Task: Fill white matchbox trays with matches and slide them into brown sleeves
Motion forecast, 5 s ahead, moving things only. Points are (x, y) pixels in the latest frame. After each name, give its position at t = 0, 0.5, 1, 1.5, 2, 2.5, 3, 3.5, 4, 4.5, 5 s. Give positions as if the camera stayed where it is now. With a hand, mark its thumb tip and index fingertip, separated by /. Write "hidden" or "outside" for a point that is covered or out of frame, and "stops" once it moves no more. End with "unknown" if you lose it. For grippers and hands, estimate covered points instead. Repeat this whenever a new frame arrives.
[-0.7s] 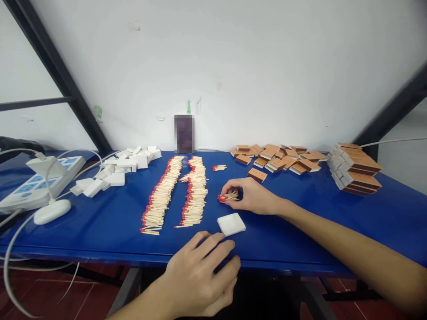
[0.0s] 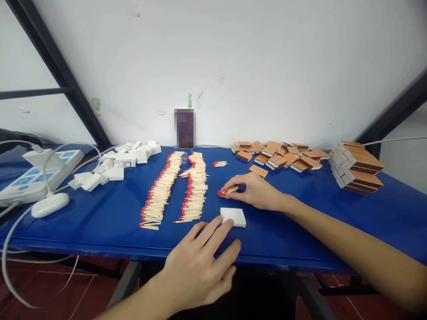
white matchbox tray: (233, 217) (233, 216) (233, 217) (233, 217) (234, 217) (235, 218) (236, 217) (237, 218) (242, 216) (240, 222) (237, 224)
bunch of red-tipped matches: (228, 190) (227, 190) (230, 187) (235, 208) (234, 213) (235, 217) (236, 218) (237, 218) (242, 218) (240, 222) (238, 224)
right hand: (225, 196)/(221, 194) (224, 194)/(221, 192) (227, 189)/(224, 189) (230, 212)/(227, 214) (229, 219)/(227, 222) (236, 220)/(228, 227) (242, 217)/(238, 218) (237, 218)/(244, 224) (243, 224)/(244, 220) (242, 230)/(239, 222) (241, 221)/(236, 221)

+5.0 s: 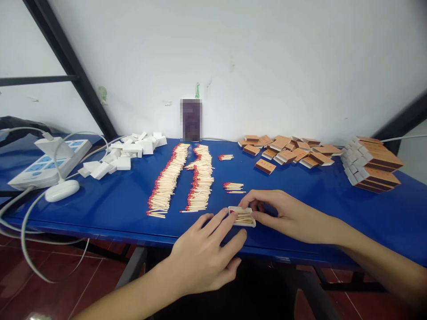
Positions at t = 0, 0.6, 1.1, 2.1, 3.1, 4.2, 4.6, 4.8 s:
bunch of red-tipped matches: (234, 187) (234, 187) (232, 189) (240, 187) (240, 213) stops
left hand: (237, 257)/(244, 233) (236, 257)/(245, 232) (237, 257)/(244, 232) (235, 254)/(244, 232) (234, 247)/(239, 222) stops
right hand: (247, 213)/(242, 213) (237, 193)/(230, 181) (229, 192)/(232, 191) (241, 192)/(238, 193) (239, 216)/(235, 215) (241, 219)/(238, 220) (253, 215)/(245, 212) (255, 214)/(251, 213)

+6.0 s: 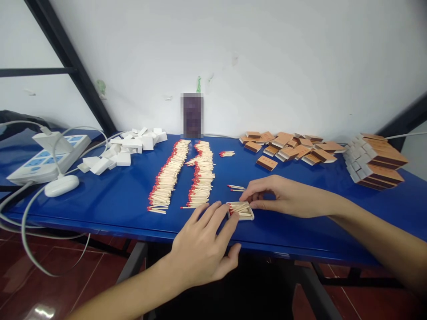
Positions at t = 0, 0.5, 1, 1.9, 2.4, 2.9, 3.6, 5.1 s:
few loose matches: (237, 188) (237, 188) (237, 188) (237, 188) (237, 188) (237, 188) (239, 192) (244, 196)
right hand: (250, 206)/(241, 206) (257, 215)/(250, 218) (249, 228)/(247, 220) (249, 222)/(240, 218) (249, 221)/(238, 217) (243, 188)/(240, 183) (239, 195)/(247, 197) (249, 195)/(252, 197)

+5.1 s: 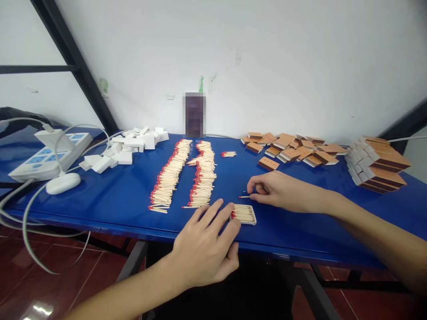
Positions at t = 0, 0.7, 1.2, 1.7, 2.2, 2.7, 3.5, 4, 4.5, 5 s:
white matchbox tray: (244, 214) (243, 214) (243, 215) (245, 215) (243, 213) (239, 213) (234, 210) (237, 209) hidden hidden
brown matchbox sleeve: (269, 164) (269, 164) (269, 163) (269, 206) (265, 219) (257, 214) (247, 211) (250, 210) (407, 165) (393, 167)
left hand: (234, 242)/(238, 223) (231, 242)/(232, 230) (237, 246)/(247, 217) (241, 250)/(242, 215) (241, 251)/(241, 215) (241, 251)/(240, 214) (240, 255)/(244, 216) (239, 251)/(245, 219) (238, 242)/(243, 224) (238, 242)/(244, 224)
right hand: (251, 196)/(253, 198) (251, 201)/(259, 206) (266, 165)/(268, 159) (272, 211)/(271, 208) (269, 227)/(263, 215) (263, 221)/(255, 210) (252, 218)/(244, 209) (256, 217)/(246, 208) (402, 171)/(402, 164) (397, 175)/(385, 170)

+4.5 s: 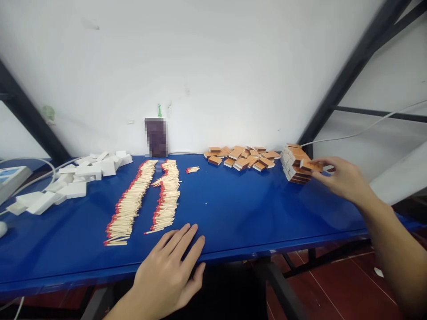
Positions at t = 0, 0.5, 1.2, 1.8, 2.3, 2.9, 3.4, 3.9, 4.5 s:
small bunch of matches: (193, 170) (193, 170) (193, 170) (193, 170) (193, 170) (193, 170) (192, 174) (196, 193) (196, 193)
brown matchbox sleeve: hidden hidden (250, 163) (239, 176) (235, 187) hidden hidden (237, 183) (237, 183)
white matchbox tray: hidden hidden (64, 191) (80, 190) (84, 189) (189, 230) (208, 223) stops
left hand: (200, 259)/(205, 239) (201, 259)/(206, 239) (133, 201)/(138, 189) (90, 195)/(93, 191) (95, 186)/(95, 186) (189, 217)/(196, 206) (199, 239)/(199, 238) (208, 265)/(202, 273) (203, 276)/(200, 284)
right hand: (310, 170)/(310, 164) (309, 172)/(304, 170) (249, 173)/(242, 165) (247, 185)/(239, 183) (242, 194)/(232, 192) (222, 179)/(216, 174) (192, 175)/(189, 178) (199, 195)/(190, 190) (200, 197)/(200, 201)

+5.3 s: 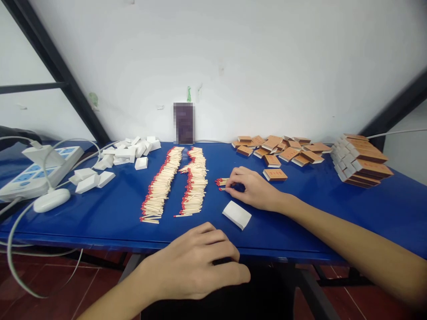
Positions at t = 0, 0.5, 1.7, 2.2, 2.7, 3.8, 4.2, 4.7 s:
left hand: (235, 270)/(245, 275) (228, 272)/(238, 299) (233, 256)/(246, 241) (230, 251)/(244, 237) (230, 248)/(241, 235) stops

